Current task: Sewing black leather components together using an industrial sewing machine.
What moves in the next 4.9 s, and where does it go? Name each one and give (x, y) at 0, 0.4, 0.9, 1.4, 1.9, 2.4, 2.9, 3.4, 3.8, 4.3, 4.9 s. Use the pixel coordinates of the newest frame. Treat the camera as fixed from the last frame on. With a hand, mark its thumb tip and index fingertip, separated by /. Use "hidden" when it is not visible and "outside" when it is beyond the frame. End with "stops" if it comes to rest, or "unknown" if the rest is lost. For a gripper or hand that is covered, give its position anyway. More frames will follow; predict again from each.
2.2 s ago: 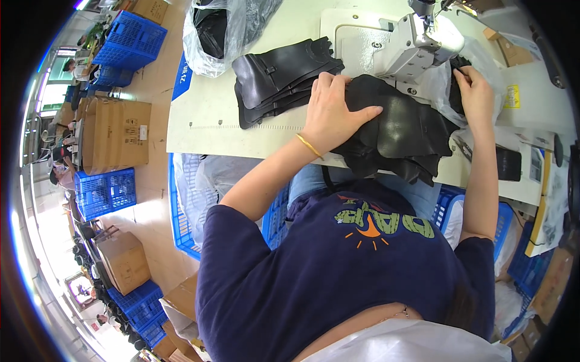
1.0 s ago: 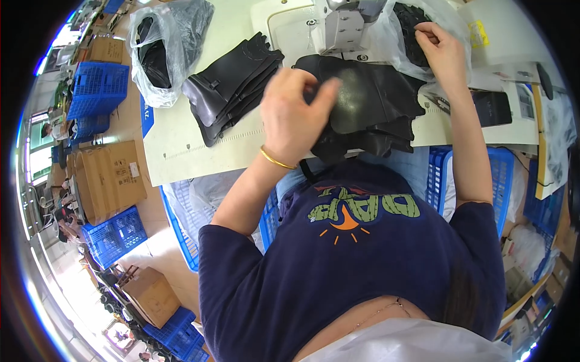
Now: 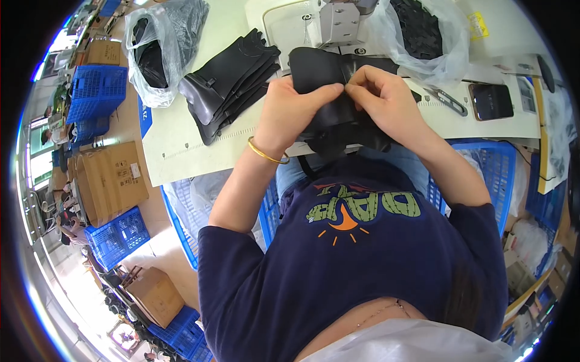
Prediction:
black leather panel with center seam: (339, 80) (346, 89) (357, 95) (358, 91) (359, 90) (357, 91) (355, 73) outside outside stops
small black leather strip: (345, 88) (346, 85) (340, 76) (358, 93) (360, 90) (356, 86) (350, 74) outside outside hidden hidden
left hand: (331, 86)/(332, 86) (336, 86)/(333, 68) (346, 92)/(342, 75) (350, 97)/(346, 79) (352, 96)/(347, 78) (333, 79)/(338, 70) (342, 79)/(335, 61) outside outside outside outside
right hand: (350, 88)/(353, 94) (372, 121)/(371, 124) (366, 106)/(366, 82) (371, 101)/(368, 82) unknown

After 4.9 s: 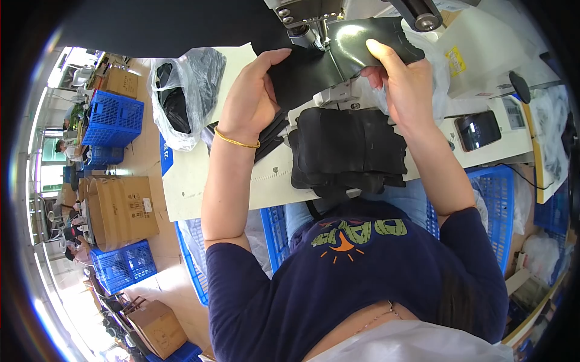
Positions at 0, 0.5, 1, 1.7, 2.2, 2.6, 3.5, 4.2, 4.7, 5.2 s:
black leather panel with center seam: (331, 57) (334, 113) (332, 127) (338, 129) (331, 120) (322, 64) (323, 60) (321, 57) (319, 58) (323, 52)
small black leather strip: hidden (318, 114) (332, 126) (341, 127) (337, 121) (324, 57) (323, 53) (314, 52) (277, 86) (253, 112)
left hand: (282, 53)/(298, 50) (313, 119)/(315, 107) (328, 131)/(321, 111) (331, 132)/(326, 114) (325, 121)/(319, 103) (313, 60)/(309, 49) (310, 51)/(308, 42) (292, 49)/(300, 45) (256, 73)/(258, 66) (287, 49)/(293, 42)
right hand: (371, 44)/(367, 49) (360, 114)/(358, 105) (357, 130)/(353, 117) (350, 134)/(350, 122) (366, 116)/(363, 106) (372, 52)/(366, 47) (369, 45)/(364, 41) (372, 45)/(365, 43) (416, 37)/(402, 35) (403, 69)/(395, 68)

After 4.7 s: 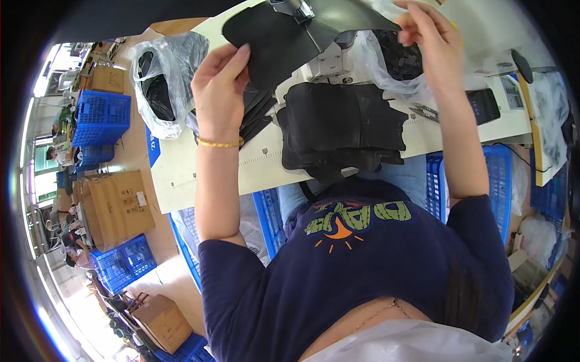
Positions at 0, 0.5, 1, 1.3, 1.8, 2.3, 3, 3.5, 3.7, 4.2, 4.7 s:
black leather panel with center seam: (308, 29) (309, 25) (223, 116) stops
small black leather strip: (262, 62) (237, 92) (220, 116) stops
small black leather strip: hidden hidden hidden (397, 44) (343, 118) (351, 114) (348, 113) (338, 116) (338, 119) (336, 113) (342, 112)
left hand: (239, 50)/(242, 42) (272, 21)/(278, 15) (206, 118)/(181, 117) (316, 99)/(290, 85) (305, 103)/(292, 93) (329, 103)/(317, 116) (337, 116)/(335, 110) (329, 123)/(323, 105) (330, 123)/(324, 107) (321, 111)/(319, 98) (335, 119)/(329, 103)
right hand: (414, 9)/(399, 7) (400, 43)/(391, 42) (398, 54)/(399, 48) (402, 45)/(397, 38) (356, 116)/(349, 117) (358, 111)/(354, 116) (359, 112)/(363, 123) (362, 117)/(357, 100) (352, 121)/(350, 106) (352, 118)/(353, 103) (353, 117)/(354, 102)

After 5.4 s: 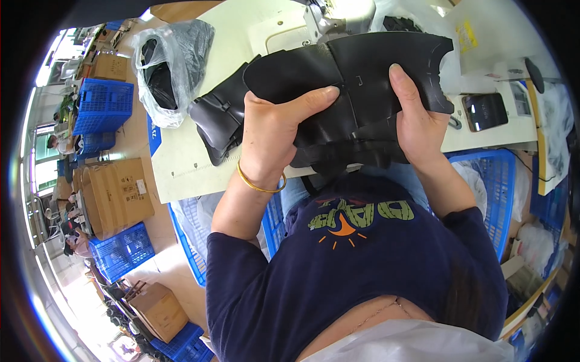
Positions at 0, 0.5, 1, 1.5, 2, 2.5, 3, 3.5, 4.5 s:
black leather panel with center seam: (346, 89) (334, 20) (334, 17) (331, 12) (334, 20) (342, 70) (341, 76) (341, 77) (324, 21)
small black leather strip: (341, 90) (324, 14) (325, 14) (332, 32) (338, 51) (345, 72) (347, 75) (346, 78) (321, 14)
left hand: (334, 93)/(327, 75) (312, 17)/(310, 6) (312, 14)/(311, 3) (301, 11)/(306, 5) (295, 31)/(303, 23) (334, 75)/(331, 52) (336, 78)/(331, 57) (330, 78)/(327, 57) (309, 12)/(306, 4)
right hand: (398, 71)/(388, 63) outside outside outside (377, 9)/(375, 10) (372, 69)/(367, 59) (367, 82)/(363, 68) (359, 88)/(359, 66) (375, 3)/(369, 3)

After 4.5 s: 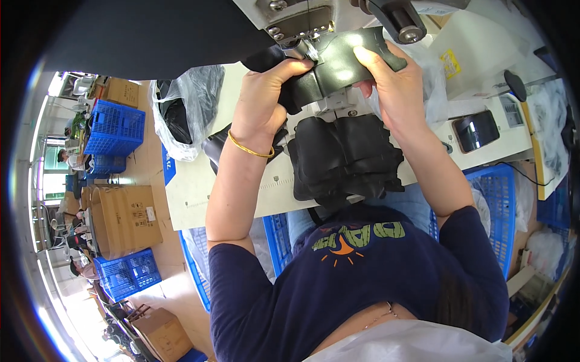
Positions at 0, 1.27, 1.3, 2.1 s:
black leather panel with center seam: (317, 72) (314, 69) (315, 69) (256, 123)
left hand: (306, 62)/(302, 54) (275, 54)/(284, 50) (270, 55)/(281, 51) (252, 133)/(236, 126)
right hand: (360, 49)/(356, 48) (371, 43)/(360, 43) (375, 44)/(363, 44) (397, 86)/(399, 80)

